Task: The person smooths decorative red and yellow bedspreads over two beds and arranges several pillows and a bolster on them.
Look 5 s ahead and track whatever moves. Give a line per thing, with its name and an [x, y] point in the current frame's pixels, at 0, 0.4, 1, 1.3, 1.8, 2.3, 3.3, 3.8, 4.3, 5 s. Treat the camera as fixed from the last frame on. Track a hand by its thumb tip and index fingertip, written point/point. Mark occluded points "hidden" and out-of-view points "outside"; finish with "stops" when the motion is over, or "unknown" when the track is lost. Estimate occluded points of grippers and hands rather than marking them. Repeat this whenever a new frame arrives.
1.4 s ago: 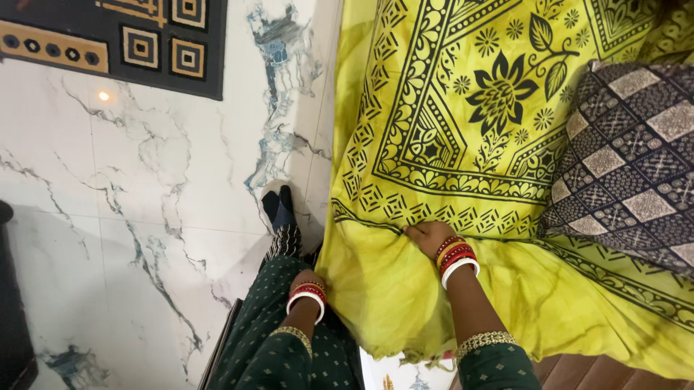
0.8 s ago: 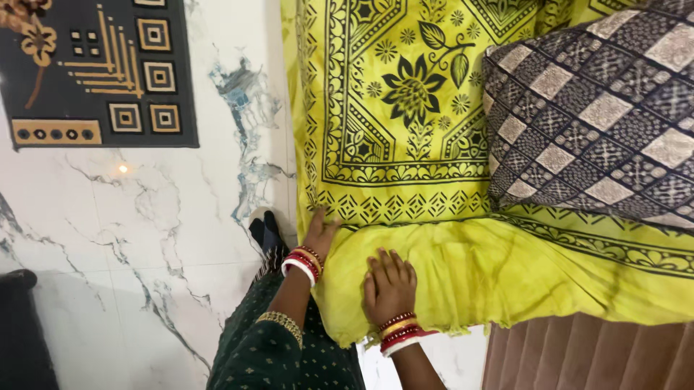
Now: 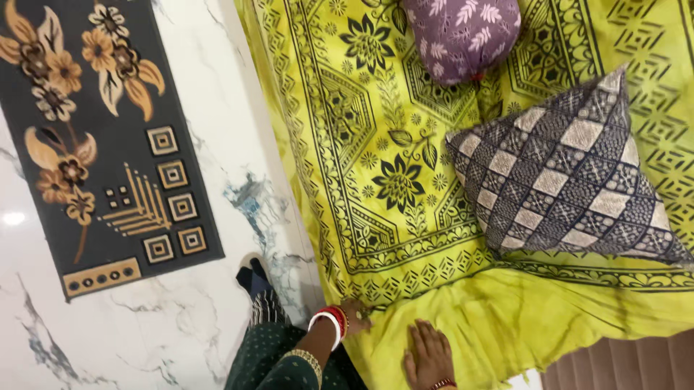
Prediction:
yellow bedspread with black floral print: [407, 141] [392, 104] [392, 104] [392, 104] [371, 105] [351, 110] [332, 98] [322, 84] [342, 112] [340, 57]
left hand: [371, 325]/[364, 306] [275, 277]/[267, 263] [275, 249]/[267, 241] [284, 181]/[276, 176] [328, 122]/[325, 103] [357, 47]/[358, 8] [313, 51]/outside [308, 52]/outside [313, 54]/[347, 24] [339, 35]/[356, 23]
right hand: [408, 352]/[414, 324] [403, 319]/[403, 300] [393, 271]/[406, 256] [377, 227]/[393, 214] [326, 143]/[348, 121] [325, 174]/[339, 162] [387, 181]/[397, 206] [367, 61]/[381, 63] [408, 223]/[428, 236] [383, 208]/[397, 235]

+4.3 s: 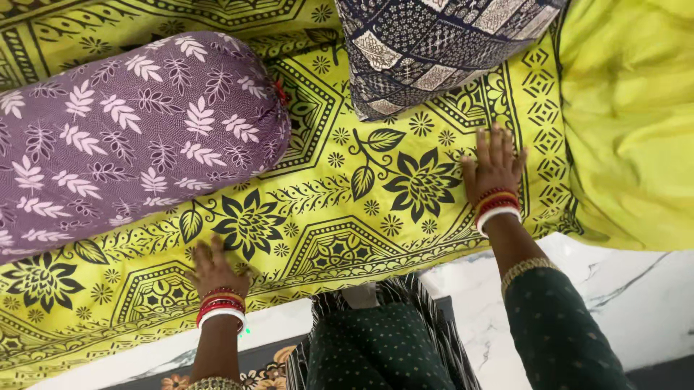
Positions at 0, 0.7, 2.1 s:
yellow bedspread with black floral print: [304, 206] [237, 202] [148, 226]
left hand: [255, 269]/[213, 234] [232, 253]/[210, 227] [92, 314]/[73, 304]
right hand: [463, 159]/[482, 129] [441, 195]/[478, 178] [135, 304]/[126, 241]

